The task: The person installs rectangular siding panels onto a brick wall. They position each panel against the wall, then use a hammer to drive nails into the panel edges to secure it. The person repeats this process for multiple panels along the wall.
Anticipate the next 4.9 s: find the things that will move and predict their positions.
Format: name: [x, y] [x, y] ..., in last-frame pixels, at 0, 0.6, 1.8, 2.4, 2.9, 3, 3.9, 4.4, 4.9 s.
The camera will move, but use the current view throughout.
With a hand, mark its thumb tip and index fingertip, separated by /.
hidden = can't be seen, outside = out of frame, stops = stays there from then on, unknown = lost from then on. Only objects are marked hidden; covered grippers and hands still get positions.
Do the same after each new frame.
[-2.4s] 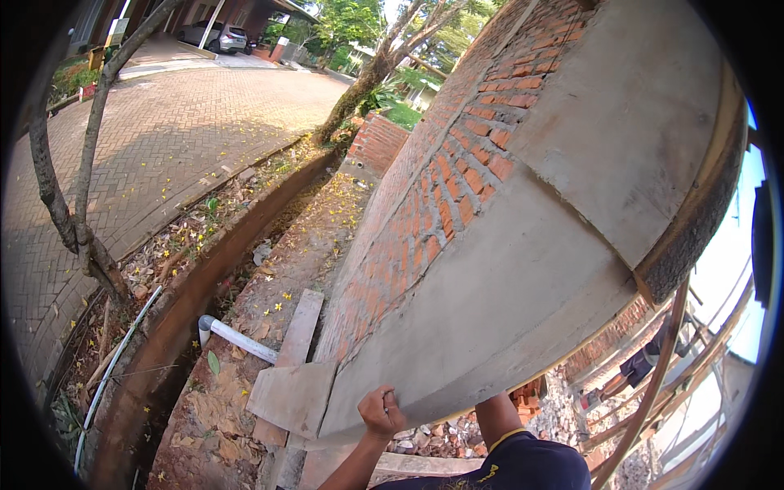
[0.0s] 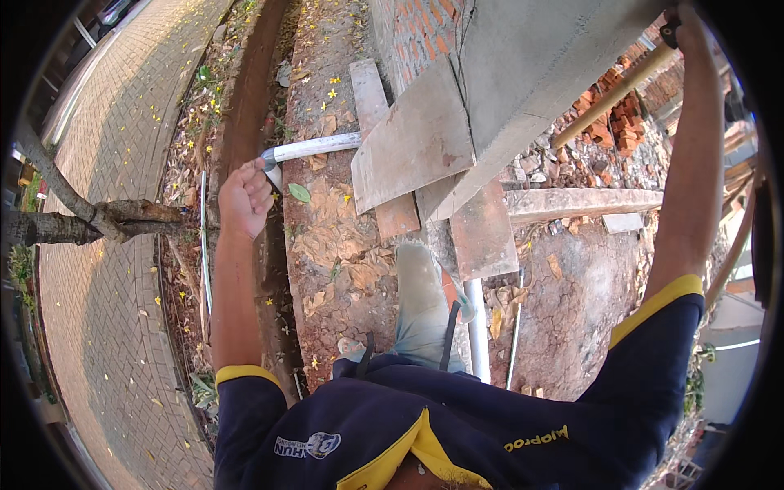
claw hammer with orange and black handle: [670, 31] [383, 246] [490, 429] [459, 467] [439, 435] [435, 428] [390, 346] [272, 261] [274, 297]
rectangular grey panel with reddish-brown stains: [480, 220] [480, 220] [480, 220] [480, 220] [480, 220] [480, 220] [480, 220] [480, 220] [478, 178]
left hand: [251, 169]/[259, 164] [365, 233]/[374, 244] [489, 437]/[488, 433] [456, 470]/[460, 464] [460, 474]/[468, 469] [461, 474]/[471, 469] [386, 351]/[378, 344] [277, 264]/[264, 263] [278, 303]/[264, 303]

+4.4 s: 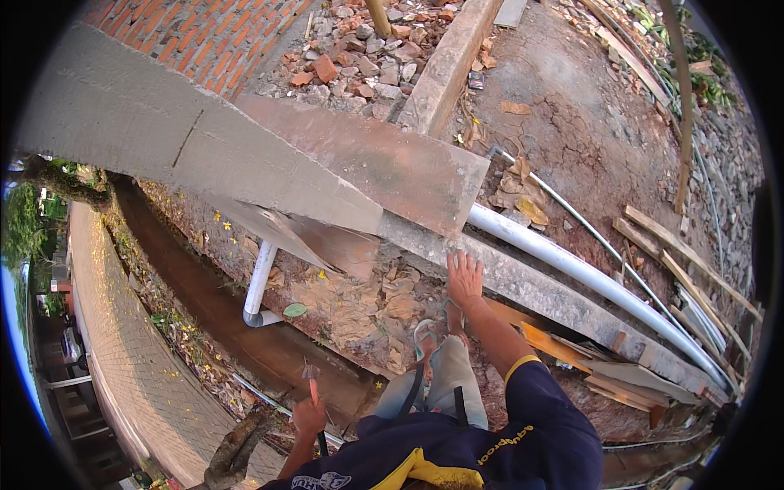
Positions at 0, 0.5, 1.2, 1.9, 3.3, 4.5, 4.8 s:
claw hammer with orange and black handle: [316, 402] [345, 423] [381, 342] [425, 293] [550, 469] [576, 383] [553, 395]
rectangular grey panel with reddish-brown stains: [370, 159] [356, 158] [457, 131] [504, 456] outside [679, 402] [676, 398]
left hand: [321, 401]/[315, 408] [351, 425]/[345, 433] [390, 342]/[383, 351] [428, 277]/[433, 284] [570, 464]/[560, 466] [590, 373]/[579, 379] [565, 392]/[551, 398]
right hand: [452, 278]/[451, 254] [429, 220]/[426, 204] [623, 218]/[629, 215] outside outside [672, 372]/[665, 372] [639, 374]/[634, 373]

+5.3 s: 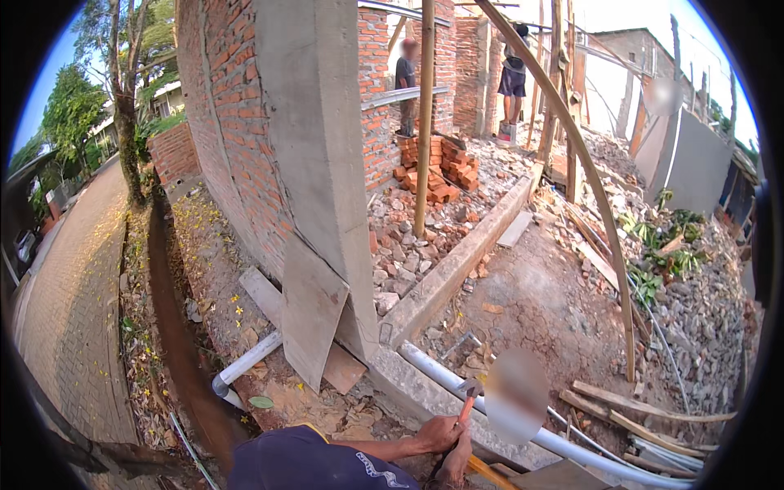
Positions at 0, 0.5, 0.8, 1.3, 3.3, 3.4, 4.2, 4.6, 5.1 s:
claw hammer with orange and black handle: [464, 416] [406, 393] [418, 414] [431, 398] outside outside outside outside outside
small dark metal nail: hidden hidden hidden [400, 418] outside outside outside stops
left hand: [464, 422]/[457, 427] [410, 415]/[414, 406] [412, 433]/[415, 422] [394, 426]/[395, 423] outside outside outside stops
right hand: [460, 429]/[447, 429] [394, 410]/[398, 407] [411, 429]/[412, 428] [415, 411]/[417, 415] outside outside outside outside outside

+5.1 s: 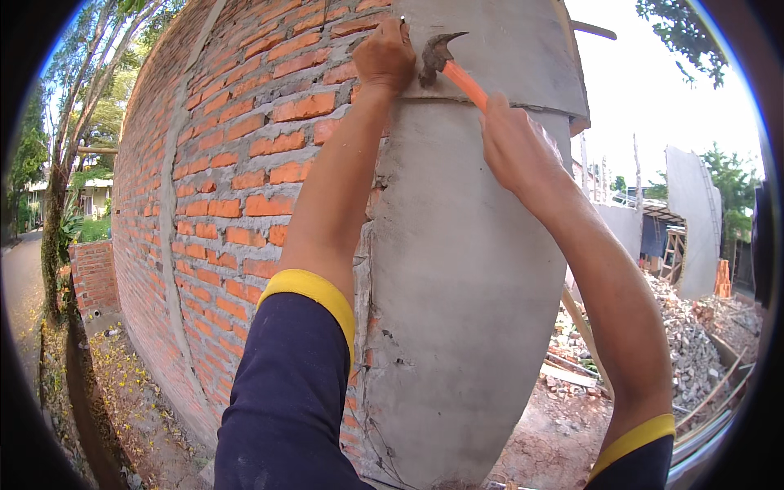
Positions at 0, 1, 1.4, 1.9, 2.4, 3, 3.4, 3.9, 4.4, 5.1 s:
claw hammer with orange and black handle: [473, 89] [488, 91] [486, 91] [485, 92] [495, 94] [521, 96] [506, 60] [520, 91] [532, 105] [520, 105]
small dark metal nail: [402, 21] [400, 34] [403, 34] [403, 39] [407, 39] [412, 40] stops
left hand: [405, 28]/[397, 25] [406, 38]/[400, 40] [409, 42]/[404, 42] [406, 44]/[401, 45] [408, 44]/[402, 46] [412, 46]/[406, 49] stops
right hand: [496, 128]/[500, 126] [497, 121]/[510, 124] [498, 119]/[508, 125] [491, 116]/[509, 125] [497, 111]/[514, 113] [492, 71]/[465, 4] [489, 71]/[461, 20] [484, 54]/outside [498, 52]/[476, 2] [498, 69]/[477, 22]

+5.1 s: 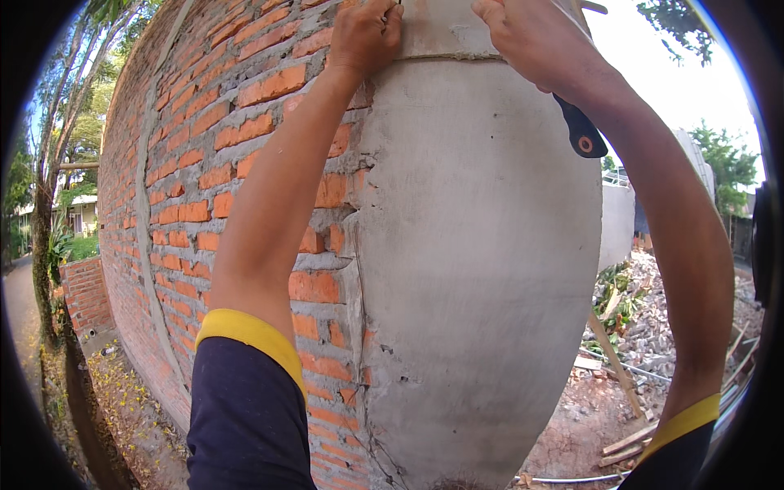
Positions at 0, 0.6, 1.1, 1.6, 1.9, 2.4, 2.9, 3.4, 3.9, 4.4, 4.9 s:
claw hammer with orange and black handle: [533, 59] [533, 61] [499, 31] [534, 48] [530, 43] [540, 39] [497, 28] [504, 38] [511, 43] [516, 59] [515, 31]
left hand: [398, 8]/[390, 12] [396, 10]/[388, 14] [399, 11]/[392, 13] [397, 13]/[390, 16] [397, 13]/[391, 14] [399, 17]/[392, 17] [396, 19]/[389, 23] [397, 19]/[387, 22] [383, 53]/[354, 58] [382, 59]/[357, 78] [380, 61]/[352, 86]
right hand: [505, 15]/outside outside [479, 20]/outside [493, 9]/outside [492, 6]/outside outside [486, 27]/outside [489, 36]/[507, 37] [503, 48]/outside [507, 37]/outside [502, 26]/[507, 19]

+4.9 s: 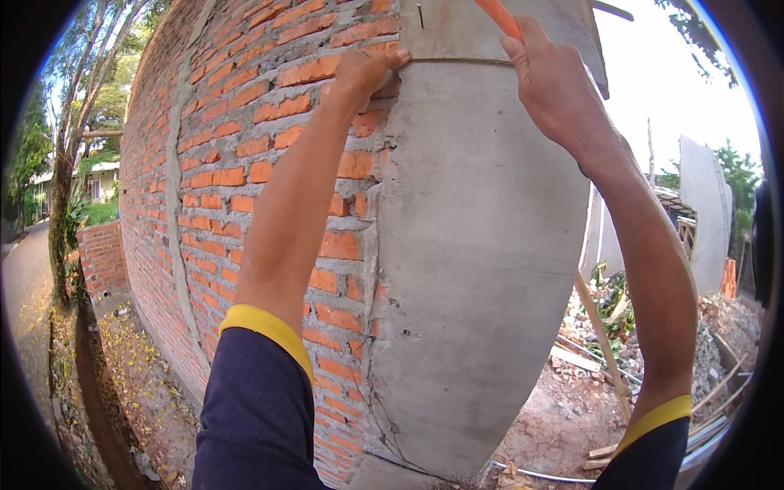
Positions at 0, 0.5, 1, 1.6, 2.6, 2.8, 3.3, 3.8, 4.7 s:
claw hammer with orange and black handle: [521, 43] [542, 46] [531, 20] [482, 22] [485, 29] [536, 13] [526, 23] [468, 49] [464, 55]
right hand: [508, 39]/[516, 31] outside outside [483, 37]/[495, 34] [489, 51]/[503, 51] [511, 24]/[520, 22] [503, 45]/[514, 53] [469, 69]/[488, 82] [457, 66]/[474, 79]

